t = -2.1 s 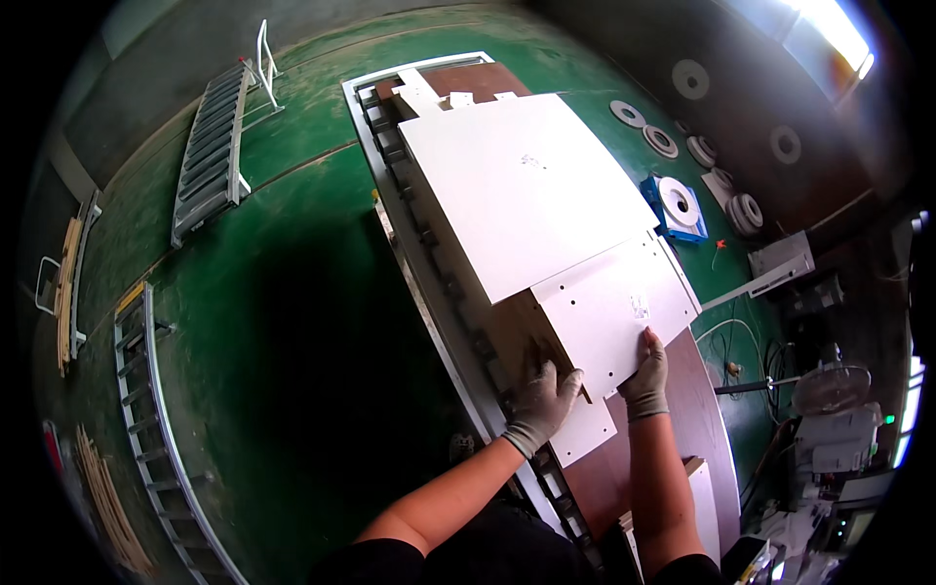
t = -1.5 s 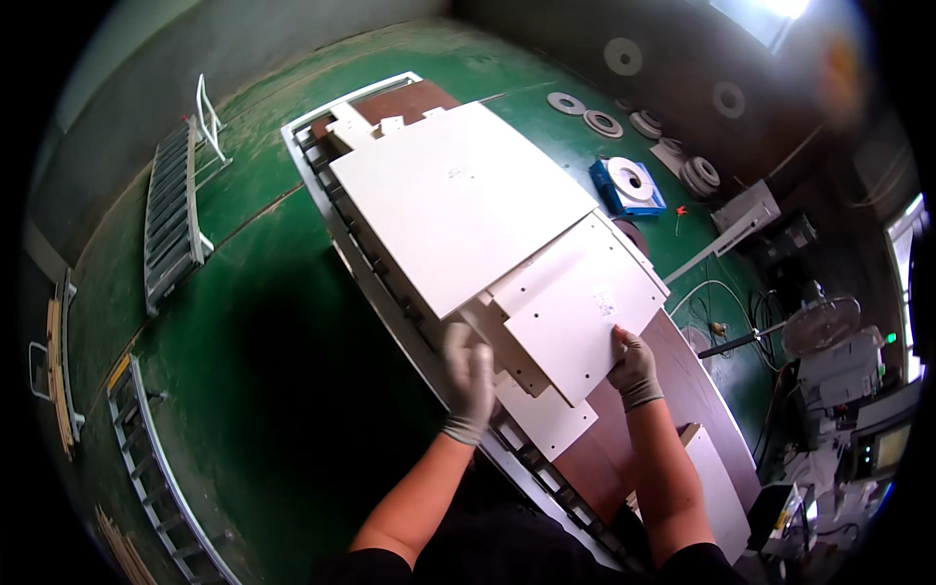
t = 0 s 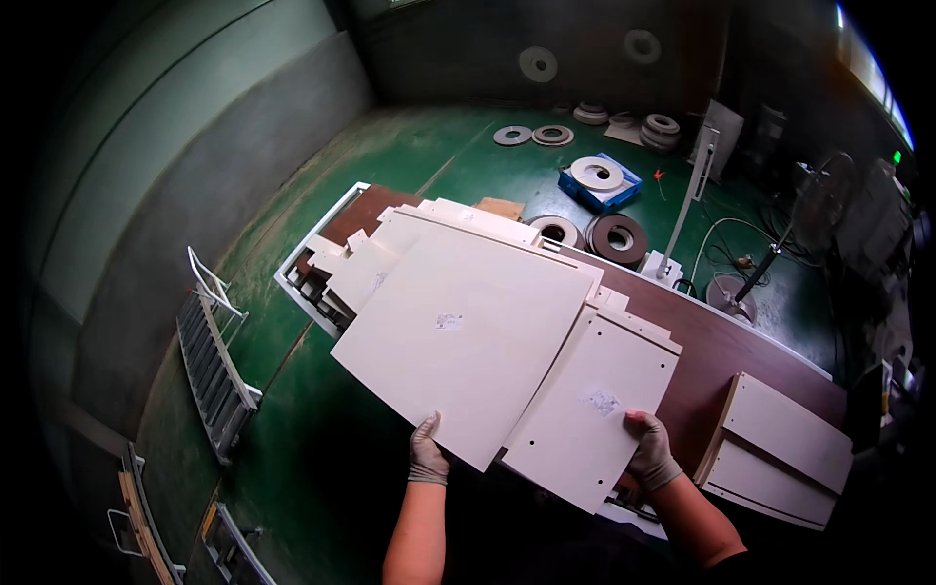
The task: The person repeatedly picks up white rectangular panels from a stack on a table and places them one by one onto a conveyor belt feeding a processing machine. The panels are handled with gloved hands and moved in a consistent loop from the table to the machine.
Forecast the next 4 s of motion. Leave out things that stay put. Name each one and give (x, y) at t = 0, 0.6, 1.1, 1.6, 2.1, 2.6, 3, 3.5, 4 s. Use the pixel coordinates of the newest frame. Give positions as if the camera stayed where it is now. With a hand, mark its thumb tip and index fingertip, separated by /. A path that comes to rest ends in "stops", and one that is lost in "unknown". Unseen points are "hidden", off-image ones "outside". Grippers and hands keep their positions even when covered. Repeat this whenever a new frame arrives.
large square white panel: (461, 333) (473, 342) (475, 333) (492, 332) (508, 337) (570, 366) (638, 401) (696, 424) (697, 417)
small white drilled panel: (592, 409) (610, 420) (607, 415) (627, 427) (632, 463) (660, 494) (712, 511) (765, 493) (768, 478)
left hand: (432, 412)/(448, 403) (448, 428)/(459, 410) (452, 421)/(461, 404) (459, 435)/(466, 415) (456, 439)/(474, 420) (524, 453)/(536, 445) (593, 488)/(603, 484) (651, 506)/(655, 493) (660, 495)/(662, 486)
right hand: (632, 414)/(618, 410) (647, 430)/(636, 427) (644, 424)/(631, 423) (659, 444)/(650, 445) (655, 487)/(641, 469) (683, 520)/(681, 499) (734, 528)/(729, 514) (782, 500)/(775, 512) (788, 486)/(784, 502)

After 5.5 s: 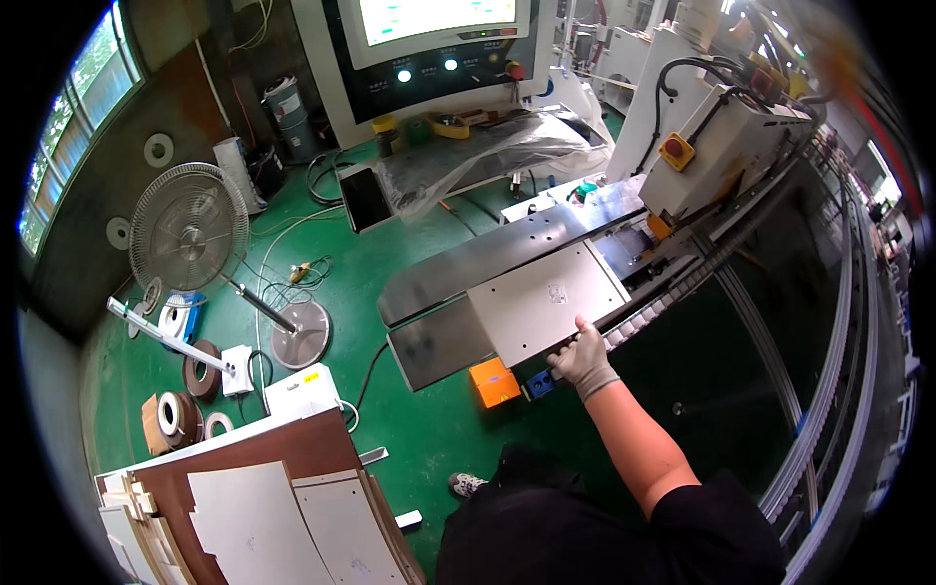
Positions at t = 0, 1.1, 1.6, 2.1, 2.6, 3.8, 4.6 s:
small white drilled panel: (548, 300) (647, 250) (687, 235) hidden hidden hidden hidden
small white drilled panel: (348, 529) (348, 529) (346, 530) (343, 530) (356, 539) (538, 324) (562, 289)
left hand: (326, 583)/(329, 584) (345, 559)/(336, 569) (328, 533)/(316, 547) (371, 578)/outside (398, 583)/(400, 581) (471, 369)/(491, 358) (457, 394)/(433, 353)
right hand: (576, 317)/(556, 318) (676, 261)/(654, 271) (697, 258)/(689, 254) (480, 389)/(469, 384) (377, 482)/(361, 463) (583, 330)/(569, 325) (572, 313)/(547, 330)

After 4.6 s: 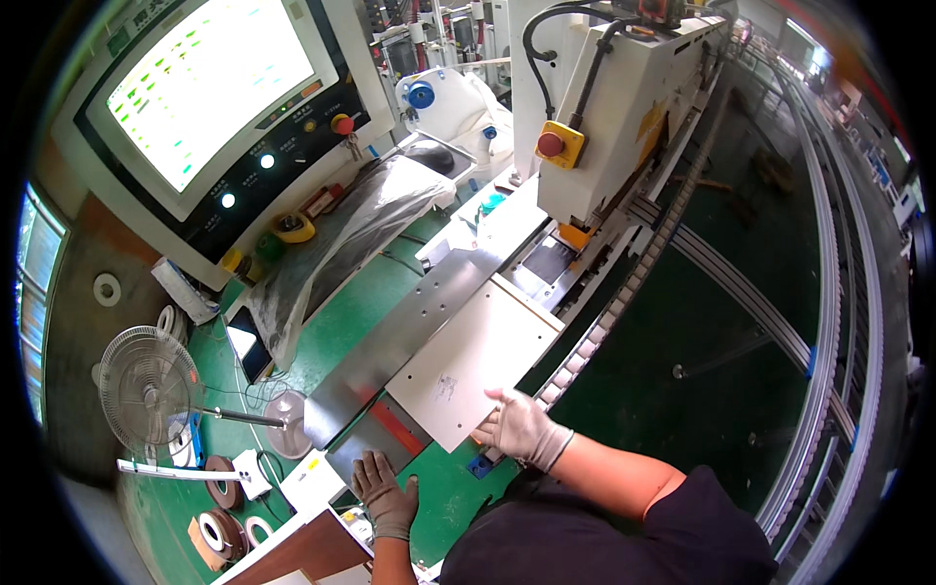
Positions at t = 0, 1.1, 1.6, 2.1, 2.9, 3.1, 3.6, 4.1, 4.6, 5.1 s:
small white drilled panel: (472, 361) (590, 248) hidden hidden hidden hidden hidden hidden hidden hidden
left hand: (414, 481)/(376, 454) (417, 484)/(380, 457) (390, 516)/(357, 503) outside outside outside outside outside outside outside
right hand: (489, 386)/(477, 400) (597, 286)/(589, 286) (545, 340)/(539, 333) (438, 463)/(439, 458) (388, 568)/(370, 542) (384, 576)/(370, 555) outside/(378, 579) outside/(427, 576) (428, 580)/(441, 566) (521, 538)/(544, 540)

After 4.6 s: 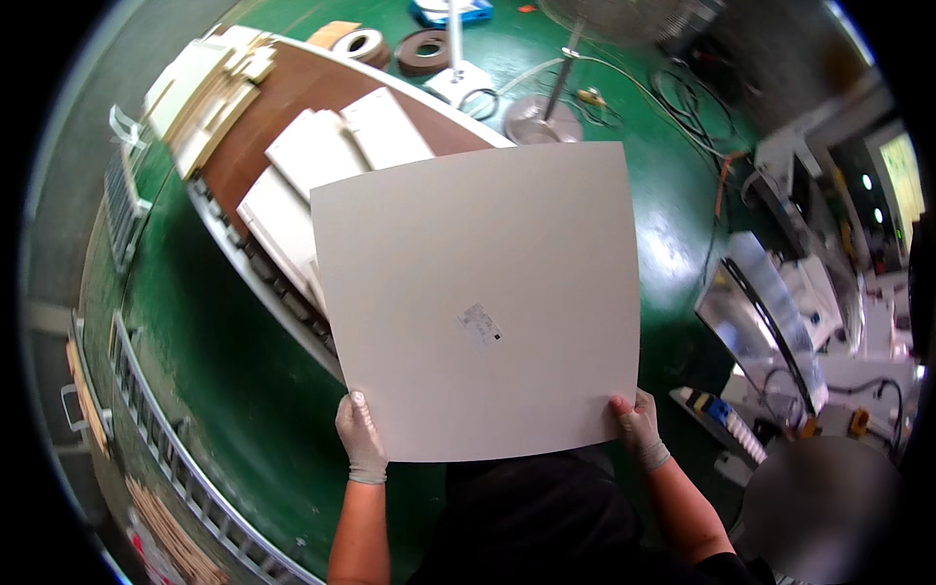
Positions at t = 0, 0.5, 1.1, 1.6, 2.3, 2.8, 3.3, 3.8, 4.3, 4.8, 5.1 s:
large square white panel: (480, 307) (664, 354) (744, 449) (775, 466) (754, 448) (752, 463) (808, 522) stops
L-shaped white panel: (388, 132) (388, 132) (388, 132) (388, 132) (388, 132) (388, 132) (409, 273) (426, 308) (422, 355) (585, 379) (670, 424)
left hand: (353, 393)/(373, 399) (484, 344)/(470, 370) (637, 418)/(623, 431) (694, 417)/(692, 423) (548, 402)/(530, 390) (573, 441)/(565, 431) (398, 365)/(370, 354) (401, 403)/(404, 400) (366, 416)/(373, 426) (474, 418)/(460, 419) (581, 437)/(550, 440)
right hand: (612, 399)/(605, 397) (672, 471)/(652, 485) (711, 517)/(702, 507) (684, 473)/(676, 461) (736, 510)/(743, 488) (739, 509)/(735, 497) (700, 469)/(691, 473) (618, 410)/(613, 407) (501, 398)/(504, 393) (618, 460)/(616, 450) (671, 482)/(653, 483)

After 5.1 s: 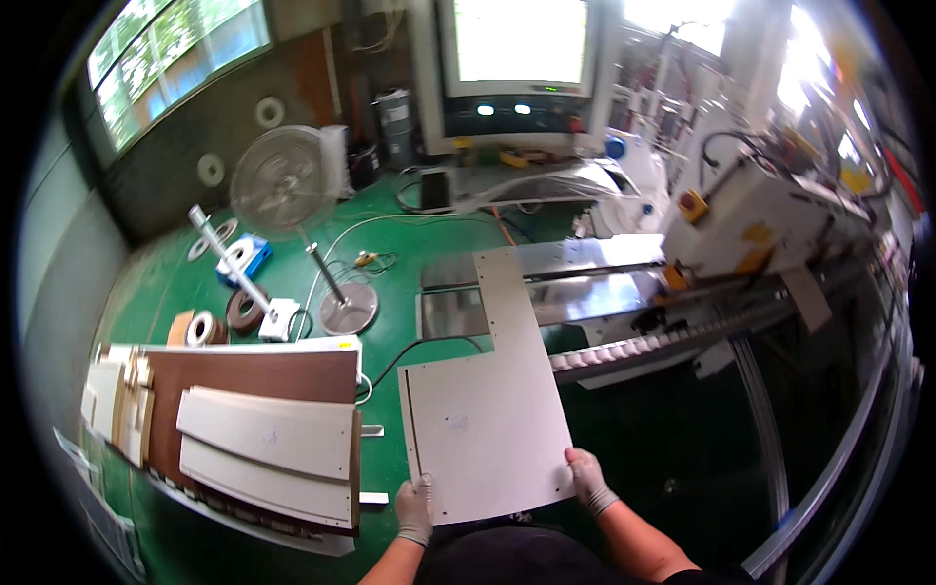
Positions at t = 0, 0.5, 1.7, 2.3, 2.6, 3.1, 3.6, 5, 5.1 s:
L-shaped white panel: (490, 417) (637, 381) (652, 326) (664, 319) (682, 315) (726, 308) (746, 354) (839, 290) (839, 290)
left hand: (426, 477)/(418, 495) (574, 487)/(568, 505) (622, 323)/(615, 340) (628, 329)/(620, 345) (647, 320)/(641, 338) (683, 307)/(679, 323) (679, 318)/(674, 330) (329, 533)/(323, 537) (335, 528)/(343, 534)
right hand: (565, 447)/(556, 460) (643, 466)/(625, 459) (656, 491)/(658, 498) (670, 479)/(675, 492) (689, 472)/(692, 484) (728, 448)/(729, 460) (759, 436)/(749, 435) (608, 509)/(611, 511) (607, 500)/(610, 503)

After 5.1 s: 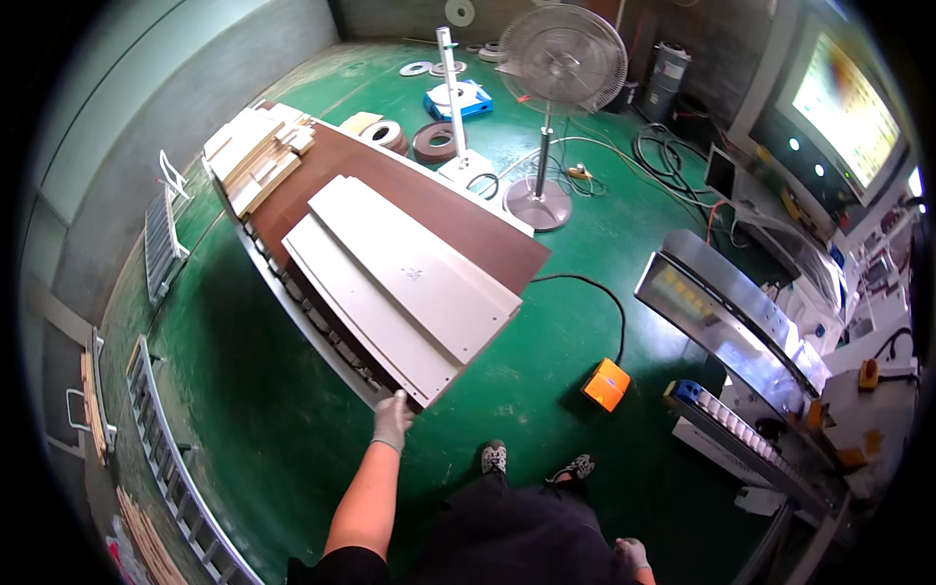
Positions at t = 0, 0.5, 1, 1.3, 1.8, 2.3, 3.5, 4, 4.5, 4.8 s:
long narrow white panel: (409, 268) (409, 268) (418, 265) (461, 339) (584, 467) (683, 483) (749, 494) (769, 519) (779, 539) (792, 545)
stack of long white panels: (392, 297) (393, 299) (409, 284) (409, 284) (409, 284) (409, 284) hidden hidden hidden hidden
left hand: (410, 387)/(411, 397) (438, 406)/(440, 414) (437, 496)/(434, 491) (446, 428)/(454, 431) (504, 378)/(530, 375) (702, 386)/(689, 391) (767, 422)/(755, 431) (802, 446)/(798, 455) (756, 464)/(767, 443) (705, 426)/(718, 399)
right hand: (619, 538)/(617, 542) (545, 408)/(554, 401) (479, 350)/(484, 356) (532, 438)/(534, 437) outside/(618, 577) outside outside outside (743, 583)/outside (734, 494)/(732, 490)

